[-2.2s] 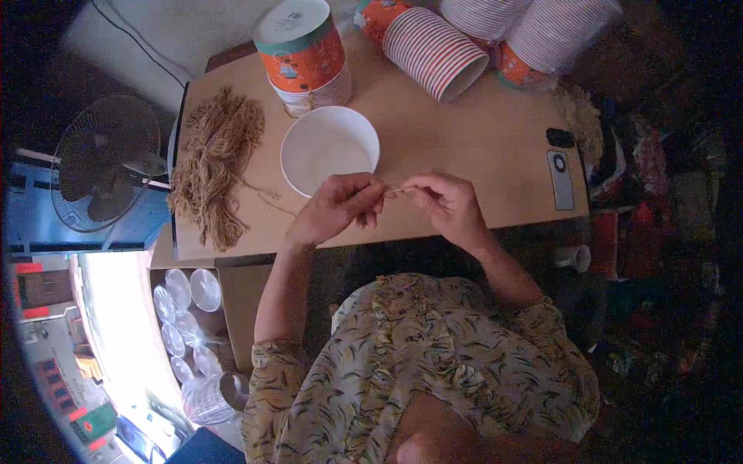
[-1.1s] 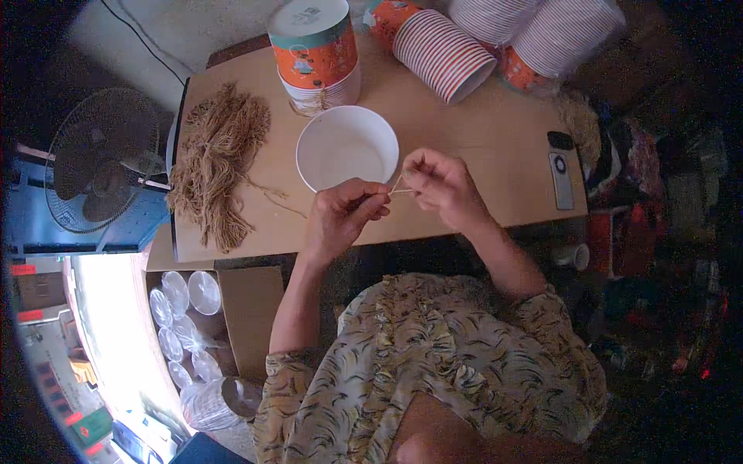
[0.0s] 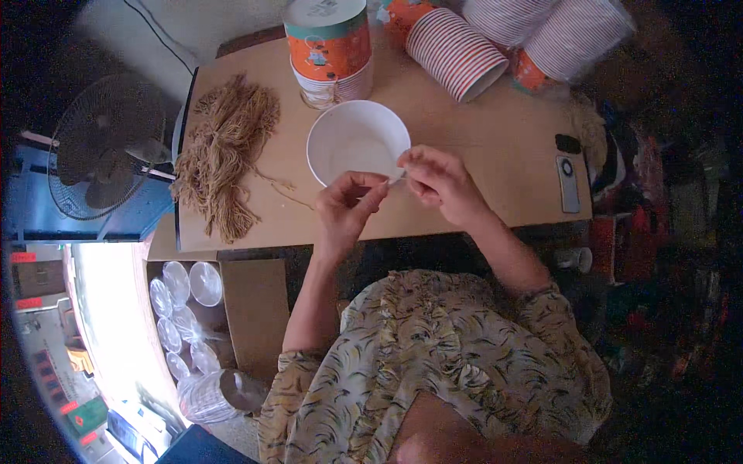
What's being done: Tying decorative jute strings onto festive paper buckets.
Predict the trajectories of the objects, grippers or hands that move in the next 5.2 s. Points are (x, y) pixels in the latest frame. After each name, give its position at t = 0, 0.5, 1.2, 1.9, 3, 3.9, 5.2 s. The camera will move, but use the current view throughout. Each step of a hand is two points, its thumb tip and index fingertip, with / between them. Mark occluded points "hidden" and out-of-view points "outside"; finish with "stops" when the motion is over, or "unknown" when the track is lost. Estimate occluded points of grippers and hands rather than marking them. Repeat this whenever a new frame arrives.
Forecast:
jute string: (395, 177) (394, 178) (398, 180) (403, 177) (402, 193) (401, 185) (426, 226)
left hand: (381, 187)/(378, 181) (382, 184)/(383, 177) (392, 185)/(393, 181) (395, 192)/(396, 188) (395, 199)/(391, 197) (392, 195)/(393, 180) (388, 204)/(389, 195)
right hand: (408, 169)/(403, 169) (399, 194)/(402, 181) (407, 183)/(406, 185) (414, 164)/(410, 169) (415, 179)/(407, 192) (411, 177)/(408, 180) (457, 252)/(462, 252)

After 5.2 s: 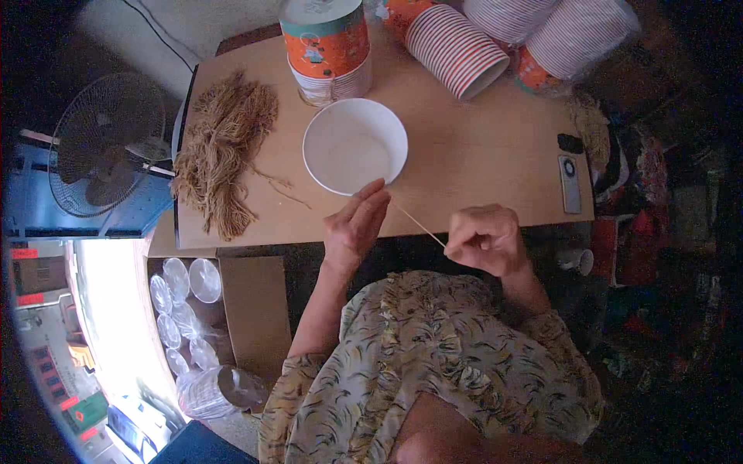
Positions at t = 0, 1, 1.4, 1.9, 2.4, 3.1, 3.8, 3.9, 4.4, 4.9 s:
orange paper bucket with white interior: (355, 146) (339, 140) (339, 140) (339, 140) (339, 140) (363, 136) (366, 167) (365, 168) (374, 169) (378, 166)
jute string: (420, 226) (431, 144) (431, 142) (403, 185) (405, 179) (344, 114) (369, 155) (368, 158) (372, 162) (374, 162)
left hand: (384, 203)/(384, 194) (437, 203)/(436, 188) (400, 217)/(399, 216) (398, 212)/(394, 206) (394, 213)/(388, 213) (336, 184)/(334, 154) (354, 225)/(359, 214) (356, 228)/(361, 216) (360, 229)/(366, 218) (360, 228)/(368, 216)
right hand: (452, 254)/(457, 253) (470, 144)/(462, 160) (458, 161)/(456, 147) (410, 209)/(409, 206) (419, 197)/(413, 201) (362, 106)/(358, 102) (384, 188)/(391, 188) (384, 191)/(391, 192) (386, 198)/(391, 196) (388, 200)/(390, 198)

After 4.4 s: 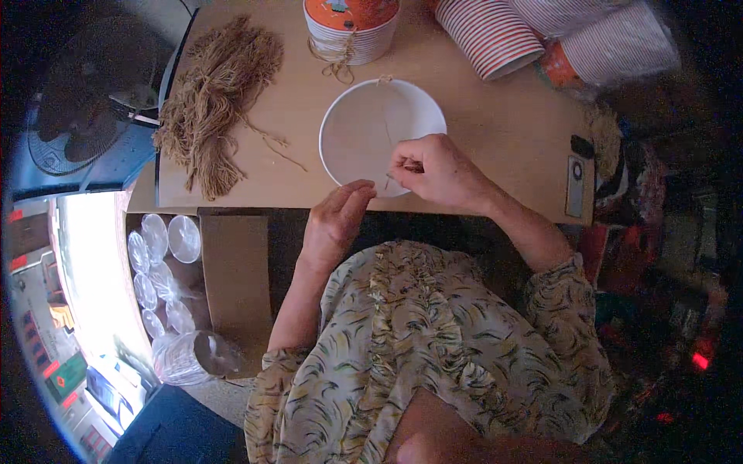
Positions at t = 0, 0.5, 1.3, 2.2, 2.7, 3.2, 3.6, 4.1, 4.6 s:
orange paper bucket with white interior: (381, 136) (386, 134) (394, 131) (378, 130) (385, 136) (390, 136) (395, 132) (353, 113) (365, 109)
jute string: (387, 130) (388, 130) (390, 163) (391, 139) (388, 135) (392, 133) (393, 128) (337, 107) (379, 121)
left hand: (362, 202)/(370, 191) (363, 201)/(373, 190) (383, 183)/(376, 169) (371, 192)/(372, 184) (373, 201)/(380, 191) (374, 204)/(382, 191) (377, 202)/(390, 187) (375, 170)/(383, 159) (378, 171)/(395, 156)
right hand: (397, 172)/(402, 171) (397, 175)/(399, 172) (399, 163)/(402, 167) (402, 167)/(408, 169) (405, 169)/(413, 173) (405, 175)/(412, 177) (401, 179)/(409, 178) (433, 145)/(432, 137) (390, 163)/(392, 166)

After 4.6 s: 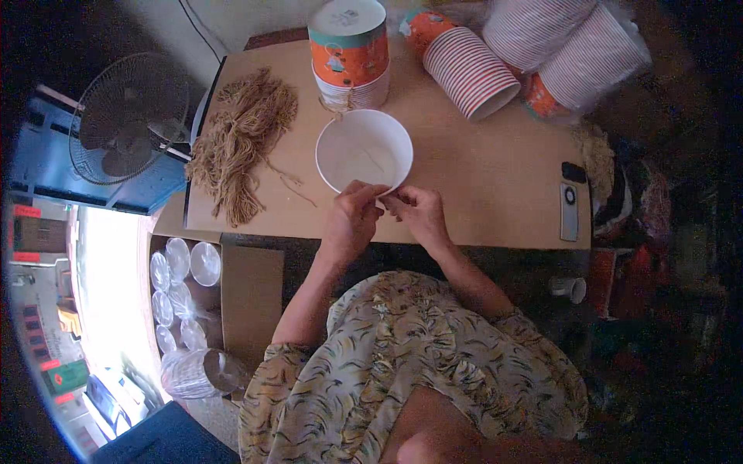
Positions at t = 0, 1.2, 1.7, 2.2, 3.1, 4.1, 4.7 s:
jute string: (374, 162) (394, 190) (377, 172) (386, 173) (397, 148) (391, 165) (383, 171)
left hand: (373, 204)/(387, 190) (384, 193)/(383, 193) (377, 182)/(385, 184) (369, 183)/(379, 184) (373, 187)/(383, 189) (371, 190)/(372, 184) (369, 191)/(371, 189)
right hand: (384, 198)/(388, 201) (406, 179)/(406, 176) (382, 182)/(383, 177) (397, 166)/(401, 174) (394, 177)/(395, 178) (380, 169)/(383, 175) (384, 168)/(387, 174)

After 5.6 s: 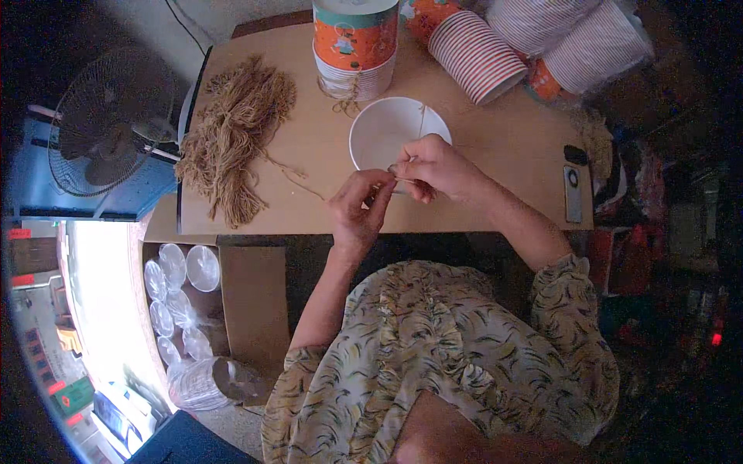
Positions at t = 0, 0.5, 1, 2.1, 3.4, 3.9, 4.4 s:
jute string: (401, 172) (403, 159) (411, 152) (414, 171) (406, 181) stops
left hand: (390, 181)/(386, 177) (380, 176)/(379, 170) (386, 178)/(388, 174) (400, 182)/(403, 182) stops
right hand: (394, 169)/(402, 177) (409, 161)/(406, 157) (404, 178)/(404, 172) (414, 155)/(409, 161) (408, 179)/(411, 184) (407, 174)/(409, 183) (414, 173)/(414, 182)

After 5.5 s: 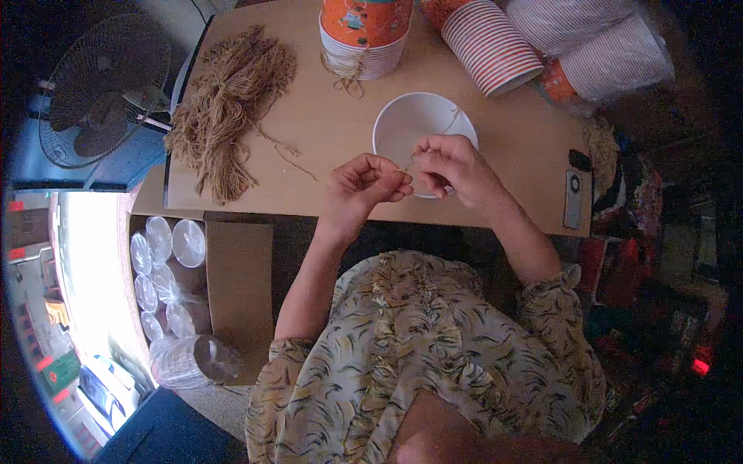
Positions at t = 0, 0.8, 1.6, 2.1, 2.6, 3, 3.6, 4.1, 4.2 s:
orange paper bucket with white interior: (425, 138) (425, 138) (425, 138) (425, 138) (425, 138) (453, 113) (454, 83) outside outside
jute string: (409, 167) (406, 169) (410, 163) (409, 158) (442, 147) (414, 134) (388, 53) outside outside
left hand: (396, 174)/(397, 172) (392, 169)/(397, 168) (396, 168)/(406, 166) (400, 166)/(404, 166) (404, 185)/(406, 179) (410, 173)/(411, 164) (369, 123)/(377, 113) outside outside
right hand: (417, 154)/(416, 165) (411, 161)/(411, 169) (415, 150)/(414, 157) (412, 162)/(414, 162) (461, 133)/(456, 139) (406, 117)/(402, 107) (482, 172)/(535, 57) outside outside

